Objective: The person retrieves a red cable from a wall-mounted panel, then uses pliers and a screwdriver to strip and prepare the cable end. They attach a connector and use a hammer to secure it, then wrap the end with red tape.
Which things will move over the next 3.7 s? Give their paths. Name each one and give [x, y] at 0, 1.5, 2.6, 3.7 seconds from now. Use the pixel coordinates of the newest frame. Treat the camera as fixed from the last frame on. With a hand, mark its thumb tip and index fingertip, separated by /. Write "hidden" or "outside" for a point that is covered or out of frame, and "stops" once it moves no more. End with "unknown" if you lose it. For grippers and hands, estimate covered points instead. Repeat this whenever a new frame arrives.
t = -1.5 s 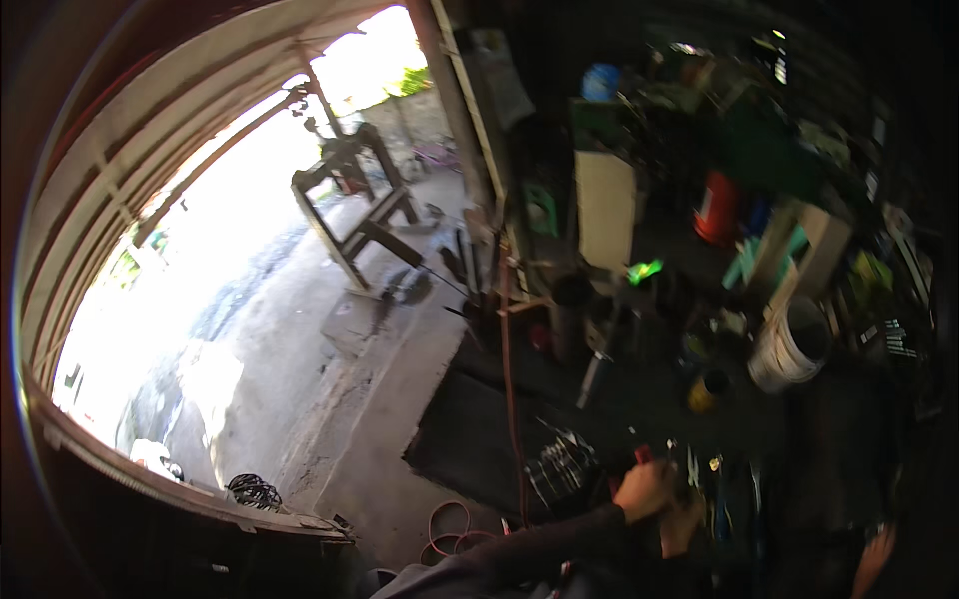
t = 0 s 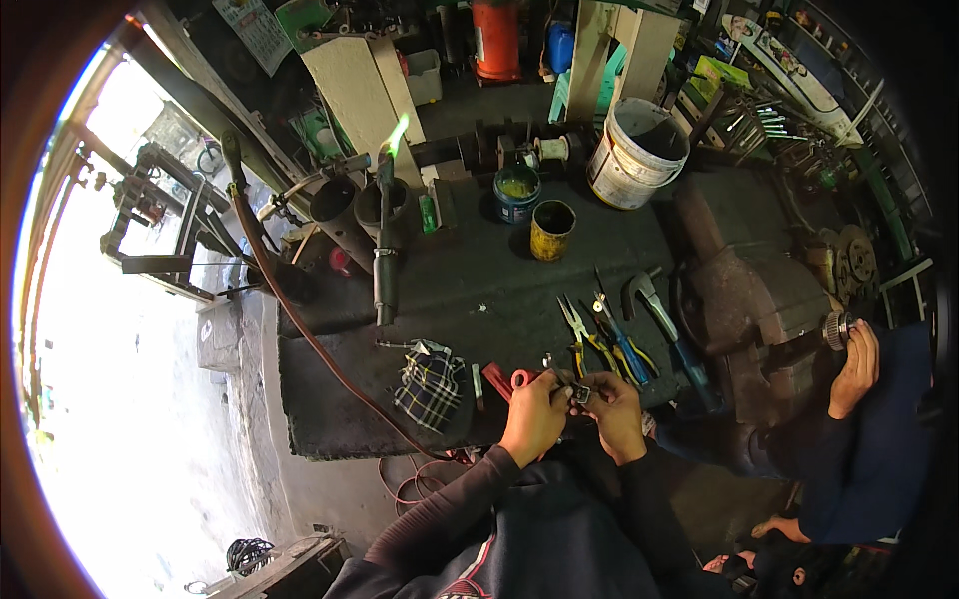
small metal connector part: [578, 394] [578, 392] [586, 380] [588, 376]
small silver wrench: [478, 385] [476, 382] [494, 341] [494, 341]
red cylindrical sleeve: [523, 383] [538, 401] hidden hidden
left hand: [566, 389]/[567, 383] [484, 410]/[477, 409] [568, 372]/[563, 375] [569, 379]/[566, 375]
right hand: [578, 394]/[579, 382] [589, 394]/[585, 384] [593, 364]/[593, 357] [599, 365]/[586, 372]

